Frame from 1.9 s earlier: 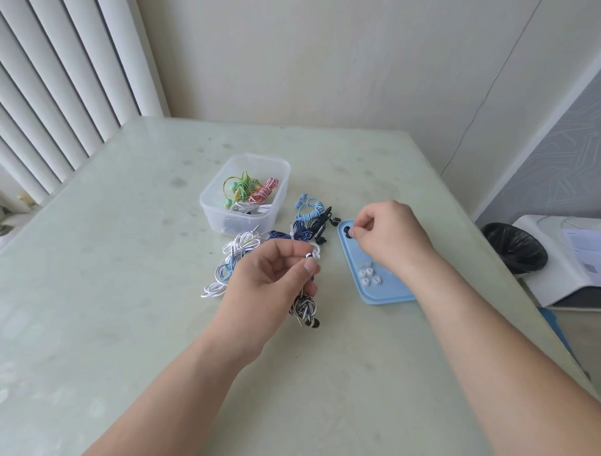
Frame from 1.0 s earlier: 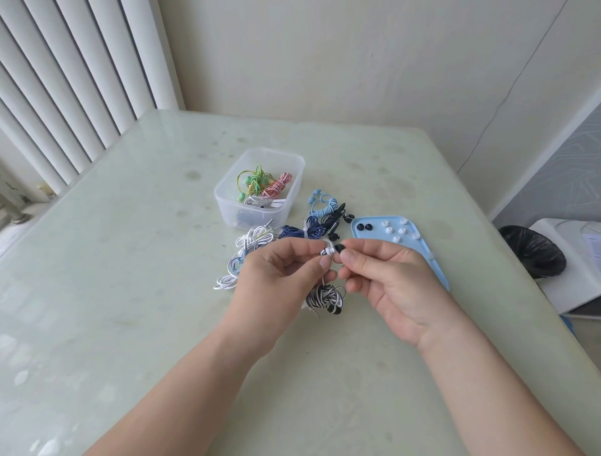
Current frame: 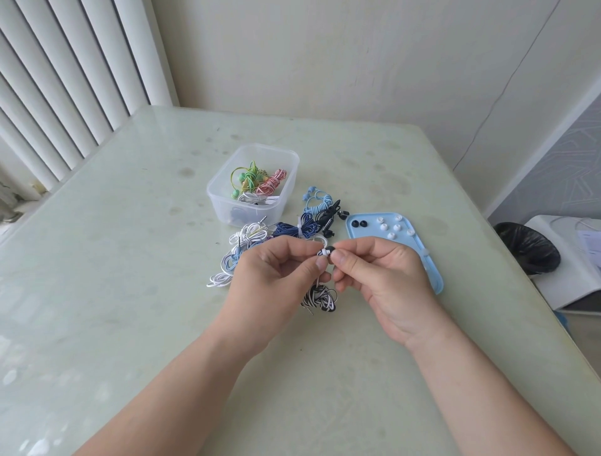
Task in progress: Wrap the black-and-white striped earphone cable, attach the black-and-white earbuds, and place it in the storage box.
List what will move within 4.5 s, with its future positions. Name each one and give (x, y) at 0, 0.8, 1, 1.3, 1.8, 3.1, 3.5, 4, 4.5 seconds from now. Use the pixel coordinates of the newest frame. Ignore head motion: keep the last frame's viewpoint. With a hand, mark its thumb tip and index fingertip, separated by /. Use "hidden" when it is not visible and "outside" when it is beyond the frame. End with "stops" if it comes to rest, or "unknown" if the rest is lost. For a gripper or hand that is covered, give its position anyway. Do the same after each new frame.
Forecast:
black-and-white striped earphones: (320, 296) (324, 297) (324, 299) (323, 299) (323, 298) (324, 297) (323, 293) (327, 286) (338, 248)
black ear tip: (331, 249) (334, 253) (336, 254) (331, 256) (327, 253) (320, 253) (316, 248) (307, 247) (315, 242)
left hand: (321, 262)/(322, 254) (323, 266)/(325, 259) (326, 267)/(327, 261) (324, 265)/(323, 260) (324, 264)/(322, 260) (323, 264)/(324, 240) (318, 259)/(322, 239) (319, 256)/(312, 249) (326, 260)/(317, 244)
right hand: (334, 259)/(335, 251) (340, 259)/(337, 254) (336, 263)/(337, 259) (333, 260)/(332, 260) (334, 257)/(330, 252) (340, 265)/(323, 246) (338, 266)/(321, 241) (325, 301)/(317, 280) (336, 265)/(331, 256)

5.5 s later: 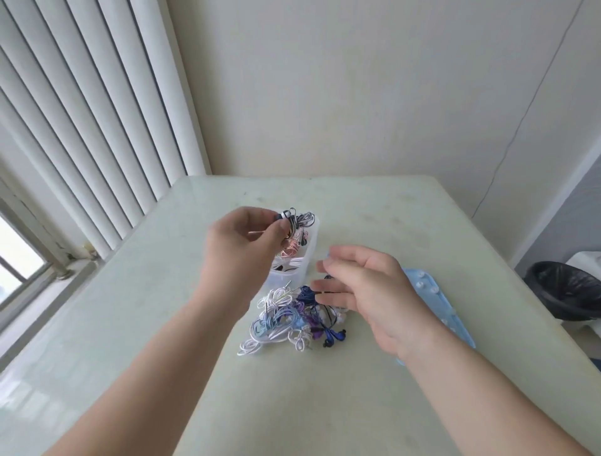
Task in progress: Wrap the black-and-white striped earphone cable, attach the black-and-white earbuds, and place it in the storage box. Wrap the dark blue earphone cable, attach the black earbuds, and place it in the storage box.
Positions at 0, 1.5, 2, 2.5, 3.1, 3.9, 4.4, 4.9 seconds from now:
black-and-white striped earphones: (296, 222) (276, 264) stops
dark blue earphones: (309, 300) (318, 309) (329, 308) (368, 393) (349, 407) (360, 427) (350, 415) (370, 405)
left hand: (285, 223)/(281, 224) (290, 346)/(285, 332) (307, 311)/(302, 277) (332, 337)/(341, 339) (332, 359)/(307, 398) (360, 384)/(373, 385) (367, 348)/(360, 333) (371, 318)/(372, 310)
right hand: (325, 262)/(325, 253) (330, 316)/(335, 315) (384, 280)/(384, 286) (384, 316)/(381, 310) (381, 371)/(377, 366) (376, 390)/(379, 380) (392, 362)/(388, 346) (380, 324)/(384, 318)

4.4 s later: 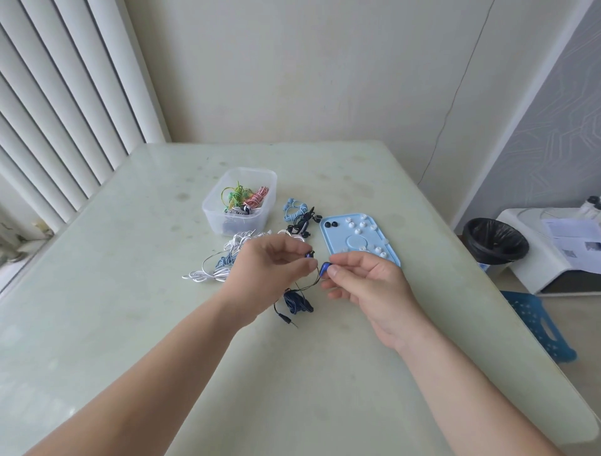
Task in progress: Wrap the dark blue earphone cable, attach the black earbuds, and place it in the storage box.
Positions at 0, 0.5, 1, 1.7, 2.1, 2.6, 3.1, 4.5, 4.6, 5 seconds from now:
dark blue earphones: (297, 300) (315, 299) (310, 297) (306, 290) stops
black ear tip: (334, 224) (334, 224) (325, 226) (308, 230) (308, 228) (308, 229) (305, 231) stops
left hand: (313, 263)/(308, 252) (317, 242)/(319, 237) (306, 244)/(311, 234) (303, 240)/(302, 235) (303, 240)/(301, 236) stops
right hand: (333, 273)/(331, 262) (325, 246)/(328, 242) (339, 219)/(336, 223) (315, 235)/(311, 230) (314, 237)/(310, 230) (314, 237)/(310, 230) (311, 238)/(310, 231) (312, 239)/(309, 237) stops

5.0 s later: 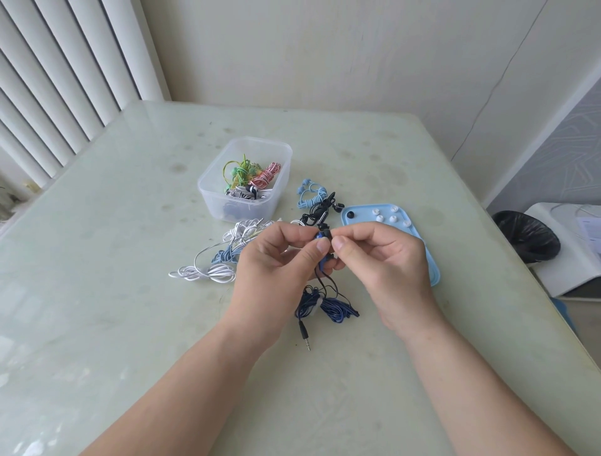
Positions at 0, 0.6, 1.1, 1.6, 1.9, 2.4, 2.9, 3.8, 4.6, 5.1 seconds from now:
dark blue earphones: (326, 305) (324, 303) (322, 305) (313, 297) stops
black ear tip: (326, 233) (317, 230) (314, 226) (307, 222) (315, 224) (321, 227) hidden hidden hidden hidden
black ear tip: (350, 214) (350, 214) (350, 214) (339, 224) (332, 231) (329, 242) (339, 240) (336, 243) stops
left hand: (325, 244)/(318, 241) (320, 241)/(313, 238) (311, 235)/(307, 227) (306, 228)/(301, 224) (306, 229)/(301, 224) (316, 235)/(306, 227) (324, 249)/(312, 225) (326, 252)/(316, 228) (324, 253)/(313, 238) (327, 255)/(314, 246)
right hand: (339, 241)/(335, 237) (334, 251)/(322, 227) (362, 203)/(356, 196) (353, 208)/(351, 211) (336, 240)/(335, 227) (331, 250)/(331, 237) (343, 246)/(341, 231) (340, 249)/(342, 238) (340, 250)/(339, 241) (343, 248)/(341, 248)

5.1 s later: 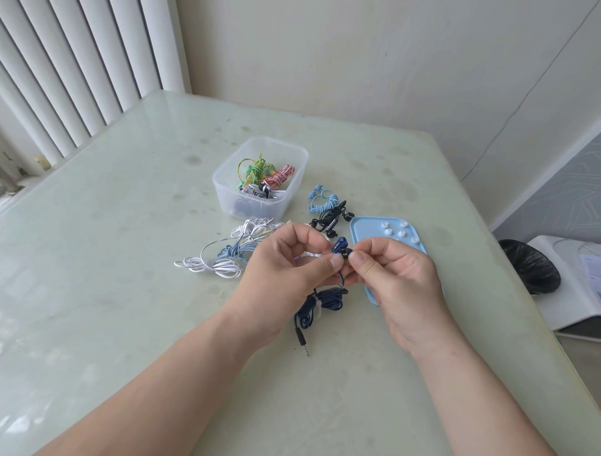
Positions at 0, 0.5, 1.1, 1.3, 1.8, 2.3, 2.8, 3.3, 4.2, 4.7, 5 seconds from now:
dark blue earphones: (319, 302) (320, 300) (323, 299) (325, 299) (323, 300) (319, 299) (319, 299) (320, 298) (310, 303) (322, 260) (303, 190)
black ear tip: (347, 253) (342, 257) (341, 251) (339, 252) (343, 250) (335, 242) (335, 245) (340, 249) (321, 237) hidden hidden
left hand: (336, 262)/(324, 251) (330, 263)/(317, 257) (335, 264)/(314, 261) (333, 265)/(313, 264) (333, 260)/(322, 250) (329, 253)/(319, 232) (333, 257)/(321, 235) (330, 255)/(324, 233) (313, 247)/(321, 223) (315, 231)/(322, 220) (316, 221)/(314, 179)
right hand: (352, 257)/(351, 256) (348, 261)/(345, 262) (347, 255)/(346, 253) (348, 257)/(345, 253) (349, 258)/(348, 243) (346, 263)/(340, 231) (346, 262)/(337, 241) (350, 251)/(348, 248) (312, 315)/(314, 297) (324, 265)/(323, 260) (309, 195)/(321, 182)

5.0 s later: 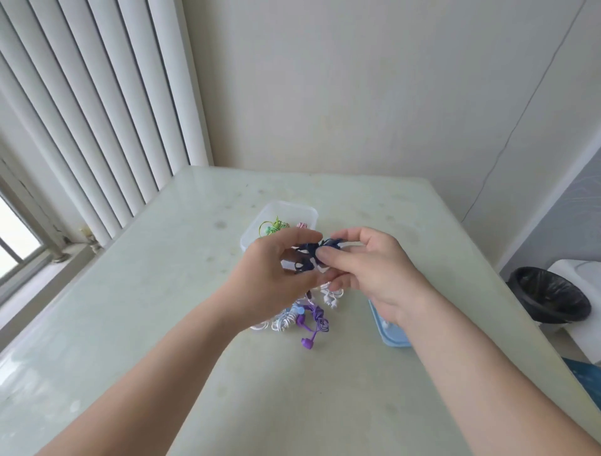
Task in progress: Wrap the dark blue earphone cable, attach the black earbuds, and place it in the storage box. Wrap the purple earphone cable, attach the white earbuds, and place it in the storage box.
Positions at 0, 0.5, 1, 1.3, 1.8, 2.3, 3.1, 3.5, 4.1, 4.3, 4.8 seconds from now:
dark blue earphones: (315, 254) (302, 221) (301, 227) (300, 232) (297, 241) stops
purple earphones: (315, 322) (315, 322) (315, 322) (315, 322) (322, 313) (348, 280) (350, 319) (356, 355) (367, 357) (368, 365) (356, 354)
left hand: (327, 275)/(323, 242) (302, 226)/(299, 205) (290, 233)/(288, 246) (301, 257)/(312, 258) (322, 311)/(325, 302) (349, 295)/(358, 268) (384, 321)/(369, 331) (377, 327)/(378, 334) (372, 331)/(368, 311) (375, 338)/(376, 331) (359, 322)/(364, 316)
right hand: (320, 254)/(329, 242) (321, 212)/(323, 208) (326, 234)/(324, 232) (326, 273)/(324, 274) (352, 312)/(345, 308) (342, 314)/(343, 273) (380, 333)/(376, 340) (383, 346)/(379, 343) (391, 350)/(393, 342) (386, 355)/(387, 347) (417, 322)/(411, 321)

